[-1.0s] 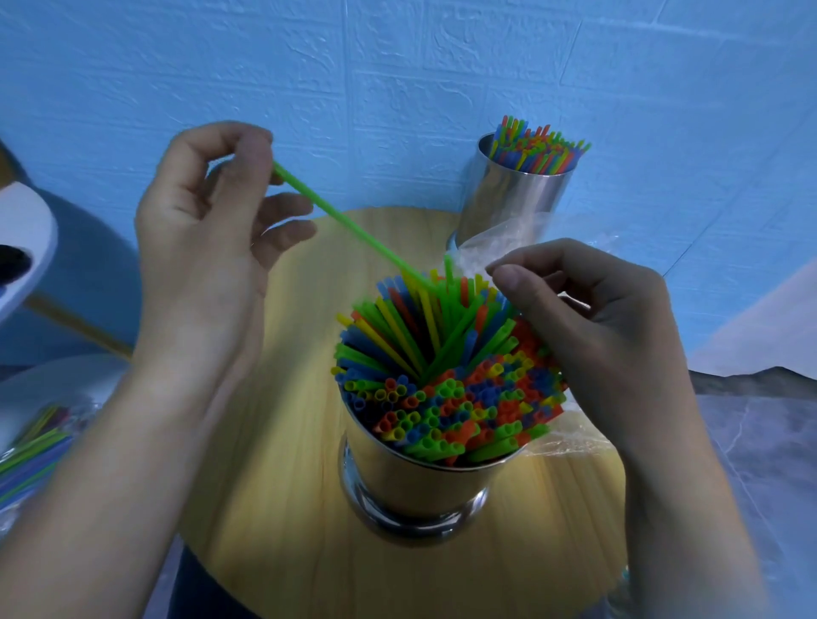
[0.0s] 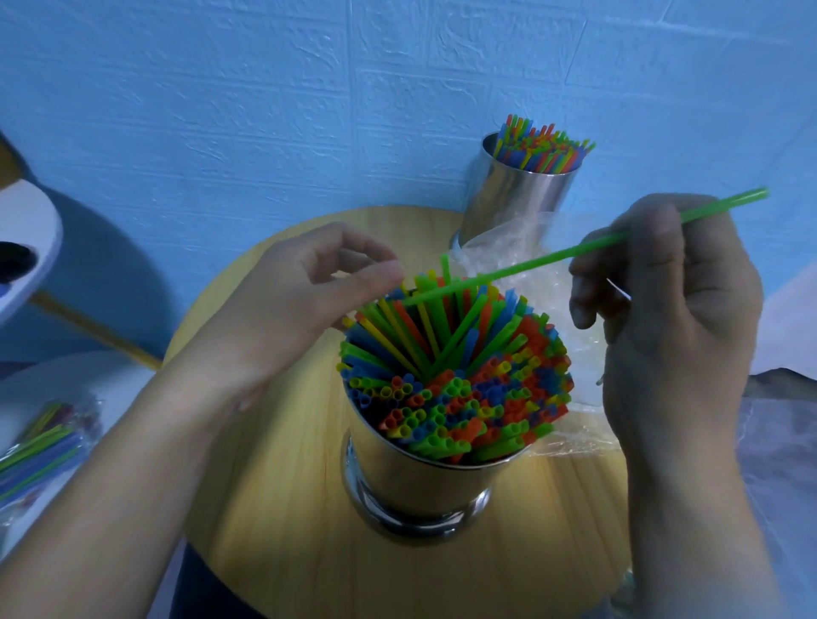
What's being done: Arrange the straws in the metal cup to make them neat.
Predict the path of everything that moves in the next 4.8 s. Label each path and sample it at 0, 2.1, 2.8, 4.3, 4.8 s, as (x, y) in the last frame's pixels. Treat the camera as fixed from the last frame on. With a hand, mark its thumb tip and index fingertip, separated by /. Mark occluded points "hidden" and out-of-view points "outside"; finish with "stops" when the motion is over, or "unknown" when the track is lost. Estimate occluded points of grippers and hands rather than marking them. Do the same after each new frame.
blue plastic straw: hidden (443, 232) (553, 249) hidden hidden
red plastic straw: hidden hidden hidden (368, 242) (531, 231)
left hand: (400, 268)/(401, 266) (286, 194)/(289, 210) (421, 291)/(418, 287) (241, 162)/(253, 181) (374, 216)/(371, 243)

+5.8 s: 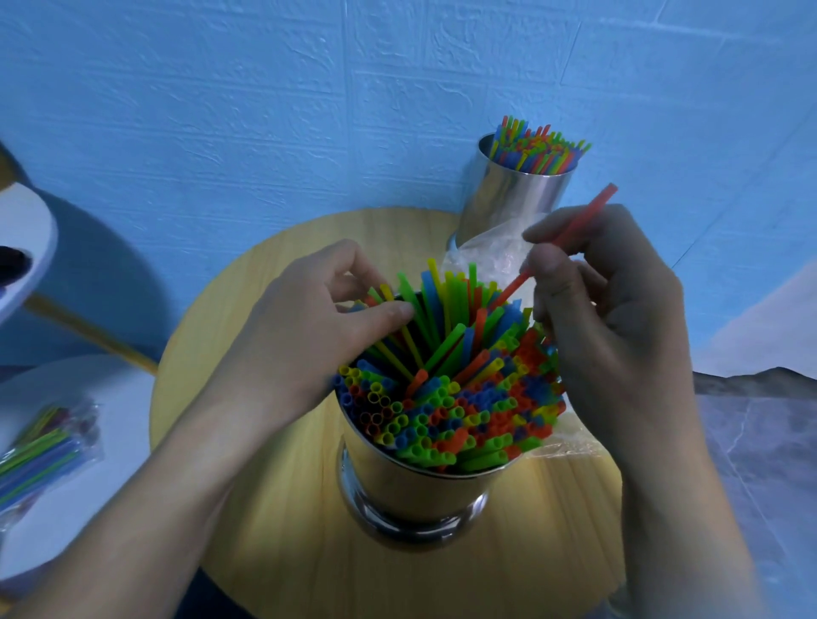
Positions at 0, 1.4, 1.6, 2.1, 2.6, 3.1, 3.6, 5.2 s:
yellow plastic straw: hidden (434, 255) (519, 246) (531, 266) hidden hidden hidden hidden
left hand: (423, 304)/(387, 299) (300, 218)/(313, 221) (362, 234)/(367, 241) (418, 312)/(439, 307) (414, 309)/(432, 303) (430, 330)/(428, 256) (456, 305)/(435, 287) (437, 258)/(449, 254)
right hand: (541, 246)/(535, 244) (496, 281)/(497, 256) (549, 242)/(543, 227) (521, 254)/(543, 235) (493, 280)/(479, 295) (521, 280)/(483, 296) (505, 283)/(471, 296) (507, 289)/(476, 297)

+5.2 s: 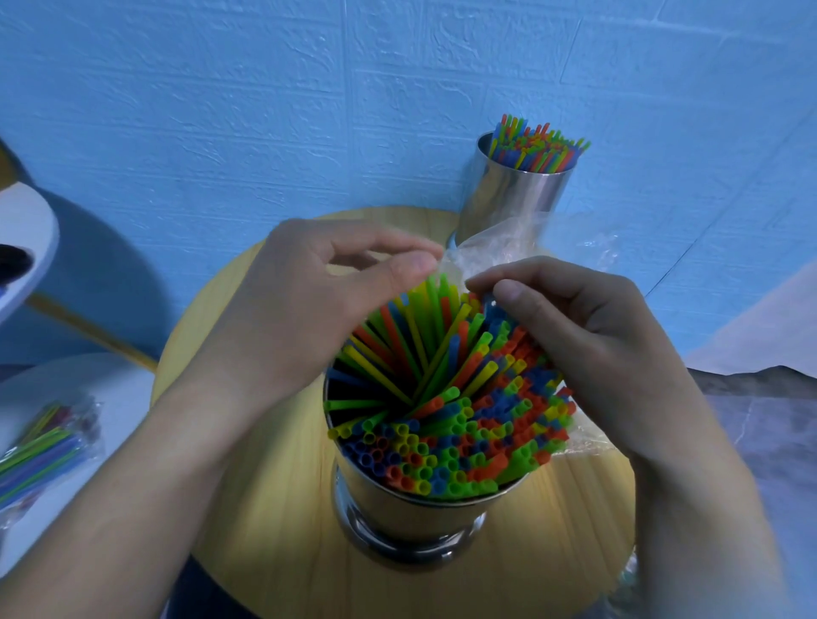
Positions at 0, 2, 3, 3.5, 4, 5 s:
green plastic straw: hidden hidden hidden (451, 296) (389, 229) hidden
left hand: (433, 255)/(445, 252) (448, 300)/(444, 291) (458, 299)/(453, 301) (447, 258)/(459, 273) (275, 132)/(301, 137) unknown
right hand: (503, 286)/(473, 294) (539, 234)/(523, 257) (494, 290)/(481, 306) (497, 289)/(479, 304) (490, 286)/(482, 284) unknown

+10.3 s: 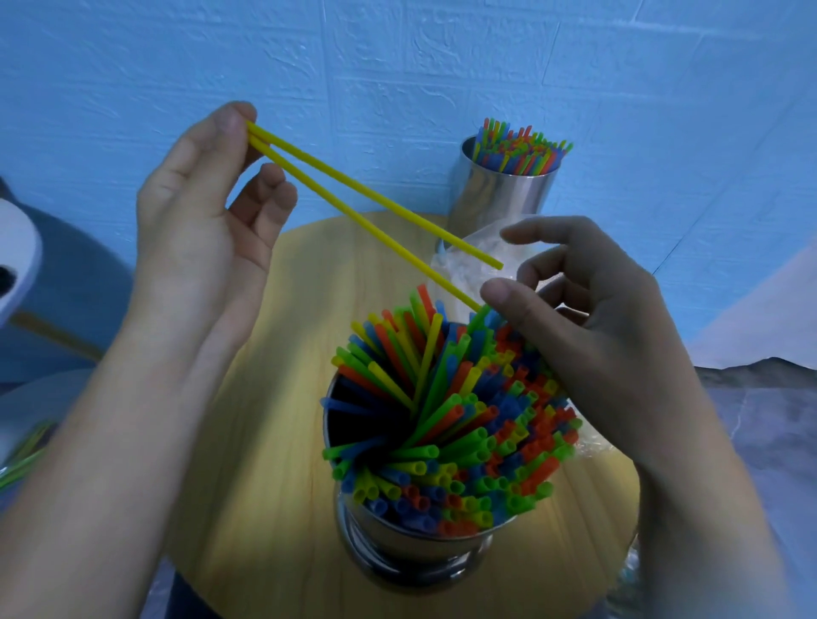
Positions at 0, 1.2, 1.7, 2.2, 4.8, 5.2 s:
pair of yellow plastic straws: (370, 211) hidden (484, 324) hidden hidden hidden
left hand: (242, 133)/(256, 127) (427, 326)/(443, 322) (448, 315)/(444, 310) (451, 313)/(459, 307) (435, 297)/(431, 297) (423, 299)/(412, 302)

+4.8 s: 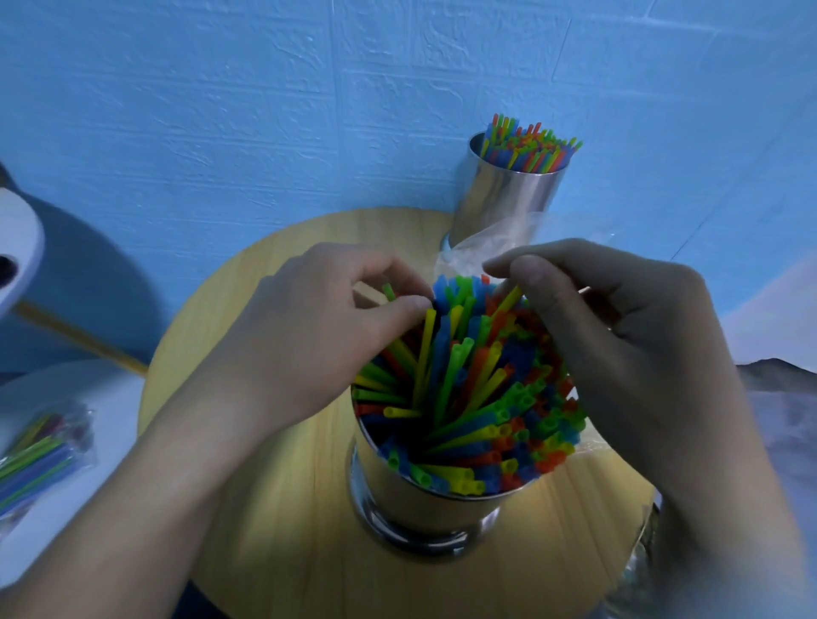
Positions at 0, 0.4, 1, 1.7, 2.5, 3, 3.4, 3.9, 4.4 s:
left hand: (444, 294)/(440, 294) (431, 295)/(420, 298) (443, 293)/(435, 295) (257, 141)/(265, 137) unknown

